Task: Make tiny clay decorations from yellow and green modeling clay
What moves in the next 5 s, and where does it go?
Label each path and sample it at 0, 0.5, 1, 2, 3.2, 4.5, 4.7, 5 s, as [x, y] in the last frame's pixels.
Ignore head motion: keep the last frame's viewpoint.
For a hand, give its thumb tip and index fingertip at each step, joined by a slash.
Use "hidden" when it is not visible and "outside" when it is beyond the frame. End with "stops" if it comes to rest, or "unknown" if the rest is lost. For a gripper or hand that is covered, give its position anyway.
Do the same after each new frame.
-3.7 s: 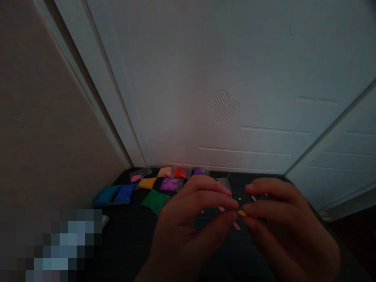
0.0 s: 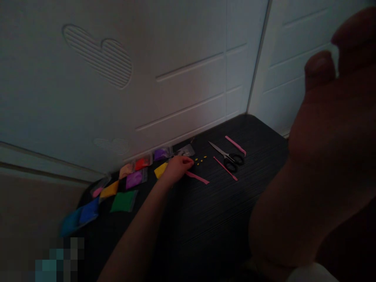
tiny yellow clay sliver: [172, 188] [172, 188] [172, 188] hidden hidden hidden hidden [162, 191]
left hand: [193, 164]/[195, 165] [195, 164]/[195, 164] [163, 184]/[164, 180] [151, 185]/[156, 179] [162, 193]/[167, 191] [162, 193]/[167, 193] [162, 193]/[166, 193] [153, 186]/[157, 185]

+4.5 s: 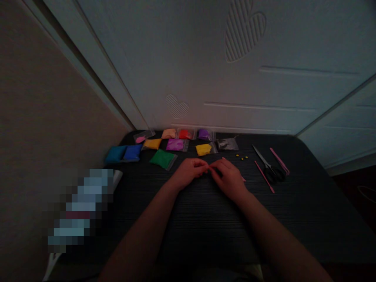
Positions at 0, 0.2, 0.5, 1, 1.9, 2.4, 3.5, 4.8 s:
left hand: [209, 167]/[211, 169] [209, 167]/[209, 169] [200, 157]/[201, 158] [200, 158]/[199, 157] [198, 156]/[196, 158] [198, 156]/[198, 155] [197, 154]/[197, 152] [196, 154]/[201, 154]
right hand: [213, 171]/[209, 169] [213, 171]/[209, 169] [213, 171]/[211, 169] [213, 169]/[211, 168] [213, 170]/[210, 166] [215, 168]/[212, 164] [225, 161]/[221, 154] [223, 159]/[219, 156]

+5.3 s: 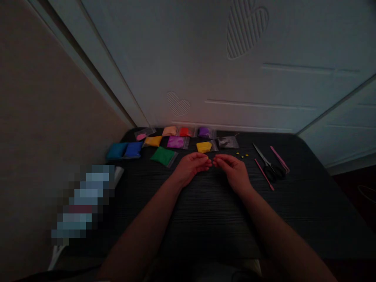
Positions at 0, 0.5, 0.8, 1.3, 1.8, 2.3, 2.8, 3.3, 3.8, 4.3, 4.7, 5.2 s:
small yellow clay lump: [204, 155] [209, 159] [212, 162] [214, 162] [216, 161] [215, 163] [216, 165] [215, 165] hidden hidden hidden hidden
left hand: [207, 160]/[207, 157] [211, 163]/[214, 162] [211, 162]/[213, 161] [207, 157]/[210, 160] [203, 155]/[208, 157] [204, 156]/[208, 157] [204, 156]/[208, 157] [203, 156]/[207, 156] [199, 154]/[204, 154] [196, 152]/[201, 152] stops
right hand: [218, 160]/[216, 157] [216, 163]/[212, 160] [215, 165]/[211, 157] [217, 165]/[211, 159] [218, 164]/[213, 161] [217, 166]/[215, 165] [214, 167]/[218, 168] [213, 169]/[215, 168] [212, 170]/[218, 172] [218, 165]/[212, 156] [213, 169]/[217, 172] [217, 166]/[209, 160]

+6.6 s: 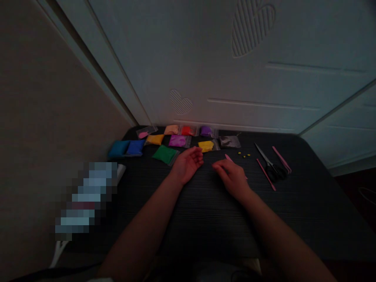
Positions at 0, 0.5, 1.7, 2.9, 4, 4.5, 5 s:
right hand: [216, 167]/[213, 168] [213, 169]/[213, 168] [220, 165]/[220, 173] [217, 168]/[213, 163] [222, 164]/[215, 157] [221, 164]/[220, 161] [219, 164]/[218, 161]

